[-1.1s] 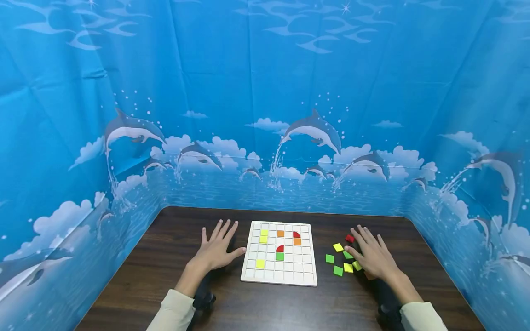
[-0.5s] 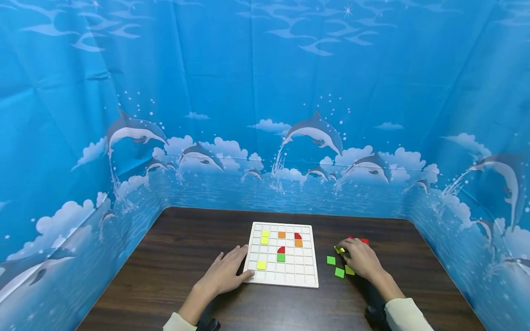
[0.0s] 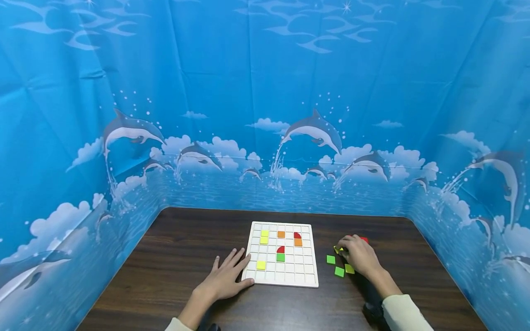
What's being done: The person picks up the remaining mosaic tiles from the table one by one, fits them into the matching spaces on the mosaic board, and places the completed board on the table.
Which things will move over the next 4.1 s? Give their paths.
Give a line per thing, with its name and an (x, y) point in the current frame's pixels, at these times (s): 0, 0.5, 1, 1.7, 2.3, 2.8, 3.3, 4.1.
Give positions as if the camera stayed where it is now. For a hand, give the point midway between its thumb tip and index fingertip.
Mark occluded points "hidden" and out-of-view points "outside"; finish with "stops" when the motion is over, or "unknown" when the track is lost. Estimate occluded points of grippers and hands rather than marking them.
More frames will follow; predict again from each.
yellow square tile: (339, 249) (338, 249) (338, 249) (325, 248) (305, 245) (291, 245) (279, 247) (265, 247)
right hand: (334, 253) (333, 254) (331, 254) (318, 250) (297, 250) (284, 250) (270, 250) (259, 249)

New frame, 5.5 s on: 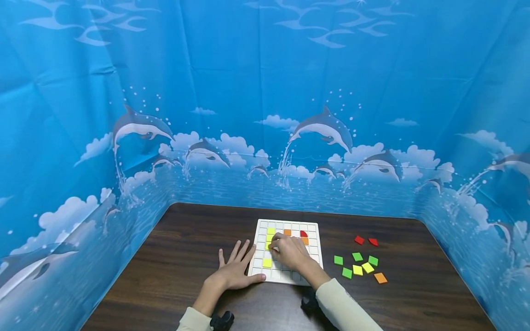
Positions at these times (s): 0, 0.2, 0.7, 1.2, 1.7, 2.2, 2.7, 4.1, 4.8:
yellow square tile: (368, 268) (368, 268) (368, 268) (368, 268) (368, 268) (367, 268) (368, 270) (362, 266) (344, 257)
right hand: (263, 250) (266, 251) (284, 253) (317, 254) (346, 260) (359, 269) (362, 276) (356, 274) (340, 264)

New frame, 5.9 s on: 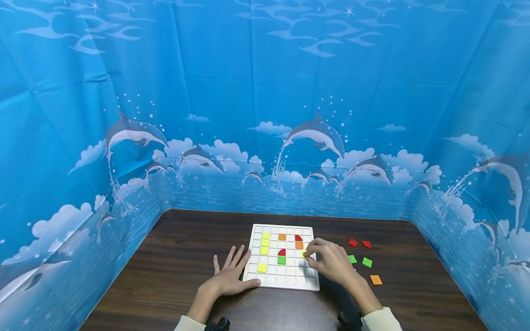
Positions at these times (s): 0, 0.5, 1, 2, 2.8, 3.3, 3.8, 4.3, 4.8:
yellow square tile: (306, 255) (293, 254) (281, 256) (264, 259) stops
right hand: (300, 260) (287, 259) (276, 261) (259, 261) (257, 263) (259, 263) (264, 263) (276, 261) (297, 263)

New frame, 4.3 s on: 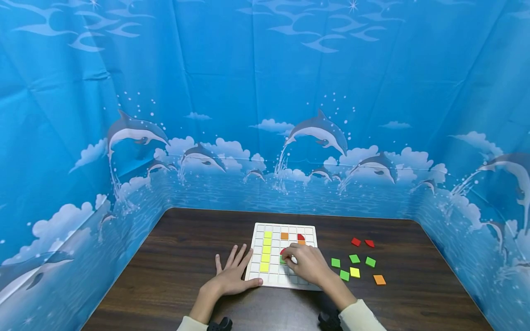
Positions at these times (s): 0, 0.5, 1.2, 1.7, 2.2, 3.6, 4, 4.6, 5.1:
yellow square tile: (354, 272) (354, 272) (354, 272) (354, 272) (355, 273) (353, 270) (348, 266) (329, 262) (311, 261)
right hand: (278, 261) (299, 263) (334, 262) (349, 272) (349, 280) (349, 277) (345, 273) (326, 269) (307, 266)

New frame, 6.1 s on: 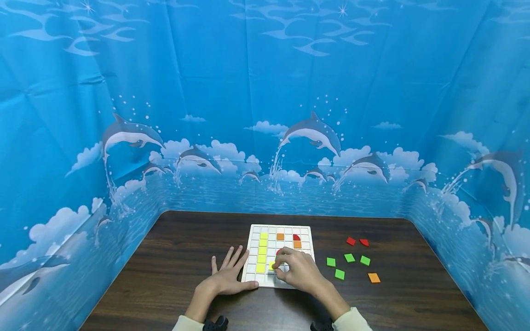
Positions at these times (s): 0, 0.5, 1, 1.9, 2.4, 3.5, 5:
yellow square tile: (272, 266) (262, 274) stops
right hand: (269, 271) (258, 278) (257, 281) (257, 285) (260, 285) (322, 246) (357, 243)

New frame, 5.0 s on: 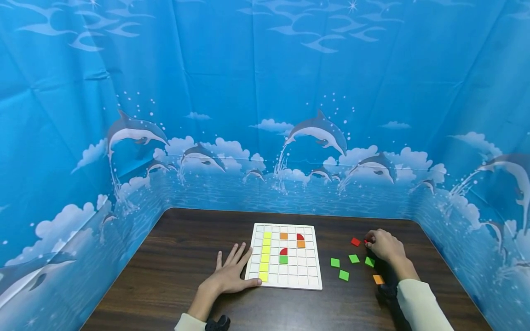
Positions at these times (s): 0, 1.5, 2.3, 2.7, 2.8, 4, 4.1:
red quarter-circle tile: (368, 244) (352, 239) (325, 243) (315, 245) (313, 245) (301, 252) (300, 253)
right hand: (362, 244) (345, 242) (319, 246) (309, 249) (308, 249) (294, 257) (294, 257)

